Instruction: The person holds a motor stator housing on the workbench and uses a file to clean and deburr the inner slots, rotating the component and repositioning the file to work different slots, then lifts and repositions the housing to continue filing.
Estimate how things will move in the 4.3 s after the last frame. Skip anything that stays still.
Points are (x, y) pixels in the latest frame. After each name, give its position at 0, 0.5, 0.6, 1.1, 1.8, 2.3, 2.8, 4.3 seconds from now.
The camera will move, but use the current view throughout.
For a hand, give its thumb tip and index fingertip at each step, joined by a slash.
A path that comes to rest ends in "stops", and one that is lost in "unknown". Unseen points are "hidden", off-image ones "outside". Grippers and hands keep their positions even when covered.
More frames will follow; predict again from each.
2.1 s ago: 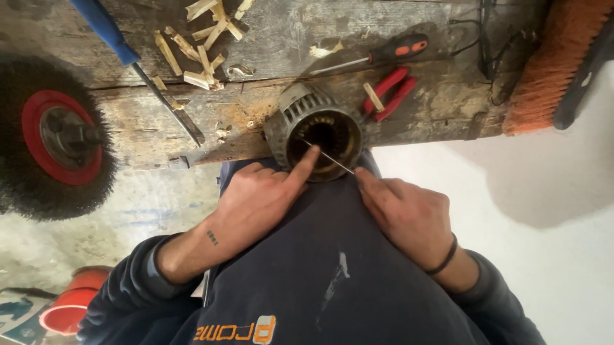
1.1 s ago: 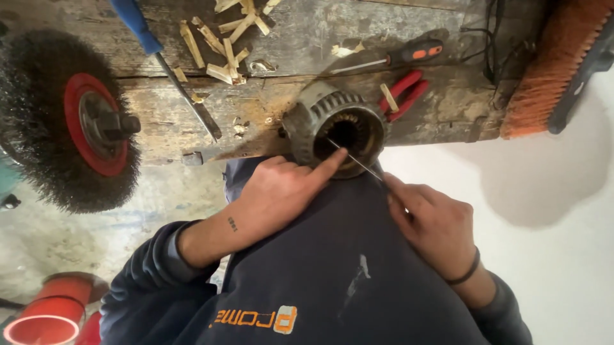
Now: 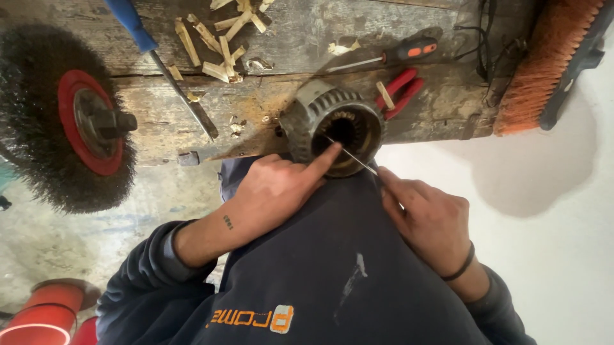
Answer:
right hand: (383, 194)/(381, 171) (382, 193)/(379, 169) (383, 194)/(379, 169) (383, 195)/(381, 171) (386, 194)/(383, 172) (387, 192)/(382, 172) (384, 191)/(378, 168) (390, 183)/(383, 166)

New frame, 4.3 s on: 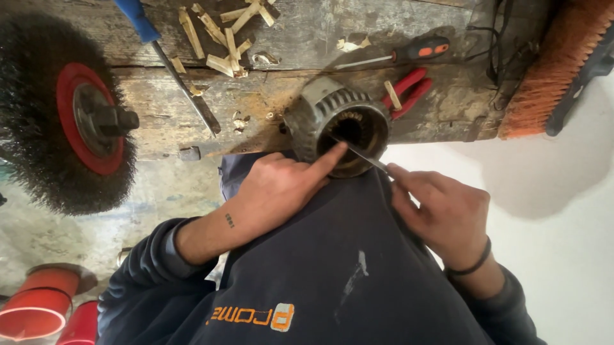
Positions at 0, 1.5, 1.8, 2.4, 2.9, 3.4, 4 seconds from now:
finned metal motor stator housing: (341, 127) (354, 141) (351, 140) (325, 151) (339, 123) stops
knife-like file with dark handle: (386, 170) (417, 90) (436, 87) (407, 60) (411, 65) (407, 60) (405, 68)
left hand: (323, 180)/(341, 145) (351, 148)/(296, 137) (347, 151)/(304, 129) (378, 158)/(367, 156) (403, 137)/(383, 122) (392, 132)/(381, 122) (392, 128)/(378, 117)
right hand: (395, 187)/(389, 169) (476, 83)/(443, 52) (522, 64)/(472, 65) (516, 18)/(449, 49) (553, 28)/(455, 68) (558, 8)/(455, 67) (501, 69)/(474, 59)

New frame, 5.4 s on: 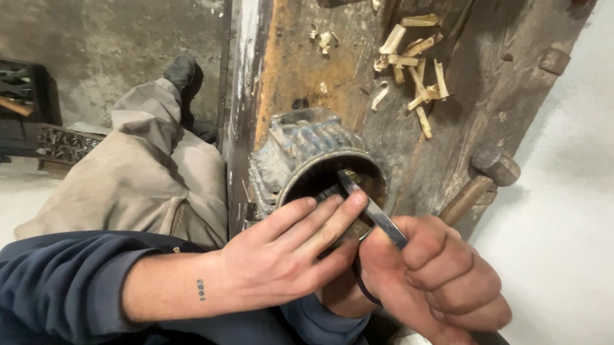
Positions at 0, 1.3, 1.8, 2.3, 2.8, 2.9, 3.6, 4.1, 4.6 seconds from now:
knife-like file with dark handle: (405, 245) (379, 239) (394, 243) (370, 244) (390, 251) (384, 248) (377, 261) (378, 242) (369, 239)
left hand: (335, 252)/(343, 229) (327, 245)/(339, 228) (330, 250)/(347, 229) (324, 253)/(335, 235) (326, 256)/(328, 238) (318, 255)/(327, 237) (317, 256)/(332, 233) (320, 252)/(333, 234) (305, 262)/(317, 251)
right hand: (474, 344)/(444, 314) (352, 271)/(392, 320) outside/(432, 316) (358, 338)/(372, 333) outside/(418, 325) outside/(405, 322) outside/(368, 320) outside/(376, 305) (418, 343)/(362, 316)

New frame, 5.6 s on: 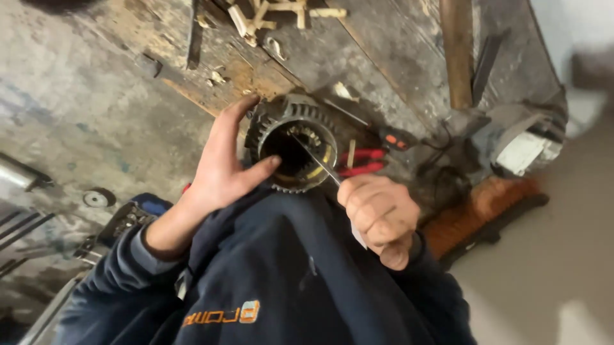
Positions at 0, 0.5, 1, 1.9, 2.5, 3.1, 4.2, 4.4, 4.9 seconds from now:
knife-like file with dark handle: (338, 180) (353, 173) (355, 172) (333, 161) (325, 177) (317, 191) (321, 170) (319, 165) (315, 173)
left hand: (270, 159)/(249, 99) (290, 152)/(286, 102) (289, 149)/(284, 103) (279, 152)/(282, 105) (266, 162)/(275, 109) (266, 159)/(277, 109) (264, 186)/(276, 109) stops
right hand: (388, 260)/(373, 238) (422, 234)/(393, 220) (424, 228)/(395, 217) (368, 223)/(362, 218) (306, 167)/(310, 181) (349, 262)/(337, 256) (381, 226)/(365, 231) (356, 212)/(356, 231) (307, 181)/(308, 197)

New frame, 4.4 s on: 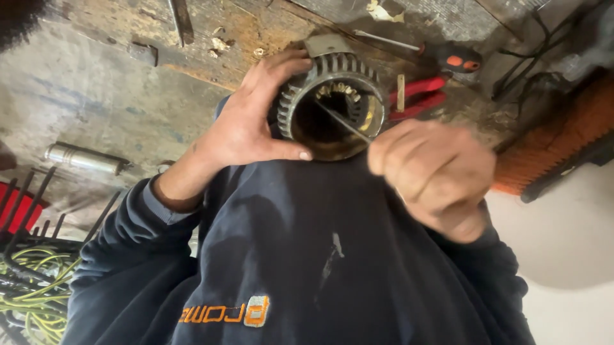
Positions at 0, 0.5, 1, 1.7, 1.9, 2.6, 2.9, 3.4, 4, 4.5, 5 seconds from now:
finned metal motor stator housing: (333, 103) (331, 103) (331, 104) (331, 104) (330, 105) (329, 112) (329, 113) (327, 112) (328, 111) (309, 141) (329, 114)
knife-like file with dark handle: (372, 143) (369, 155) (366, 167) (348, 169) (338, 173) (345, 192) (316, 194) (297, 190) (285, 177) (306, 173) (329, 170)
left hand: (311, 160)/(304, 63) (309, 162)/(304, 66) (310, 159)/(303, 61) (308, 161)/(301, 64) (309, 161)/(301, 65) (312, 159)/(298, 70) (322, 145)/(291, 70) (319, 139)/(276, 72) (320, 132)/(290, 70) (298, 115)/(289, 92) (295, 120)/(299, 75)
right hand: (435, 210)/(432, 213) (360, 166)/(364, 173) (435, 269)/(406, 234) (376, 274)/(384, 242) (356, 282)/(368, 250) (382, 315)/(363, 263) (302, 325)/(307, 267) (263, 322)/(284, 262) (233, 307)/(262, 245) (177, 180)/(223, 154) (354, 253)/(357, 233)

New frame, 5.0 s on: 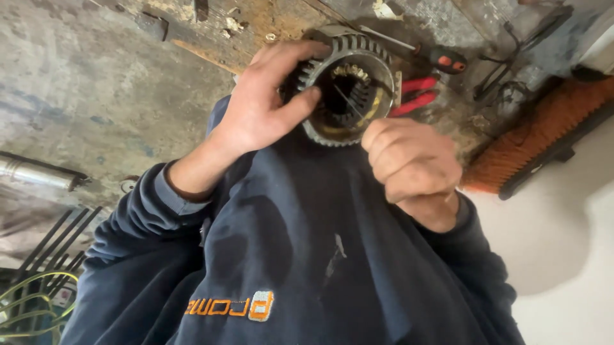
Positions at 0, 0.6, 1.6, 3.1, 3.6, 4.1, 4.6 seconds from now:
knife-like file with dark handle: (366, 122) (358, 98) (484, 201) (449, 12) (502, 110) (425, 172) (417, 173)
left hand: (313, 96)/(322, 49) (307, 106)/(318, 52) (314, 151)/(295, 50) (332, 146)/(326, 45) (321, 144)/(313, 54) (346, 150)/(309, 66) (361, 150)/(302, 76)
right hand: (397, 200)/(390, 189) (395, 148)/(372, 162) outside/(585, 234) (416, 4)/outside (492, 123)/(479, 122) (449, 255)/(429, 229) (445, 243)/(426, 223)

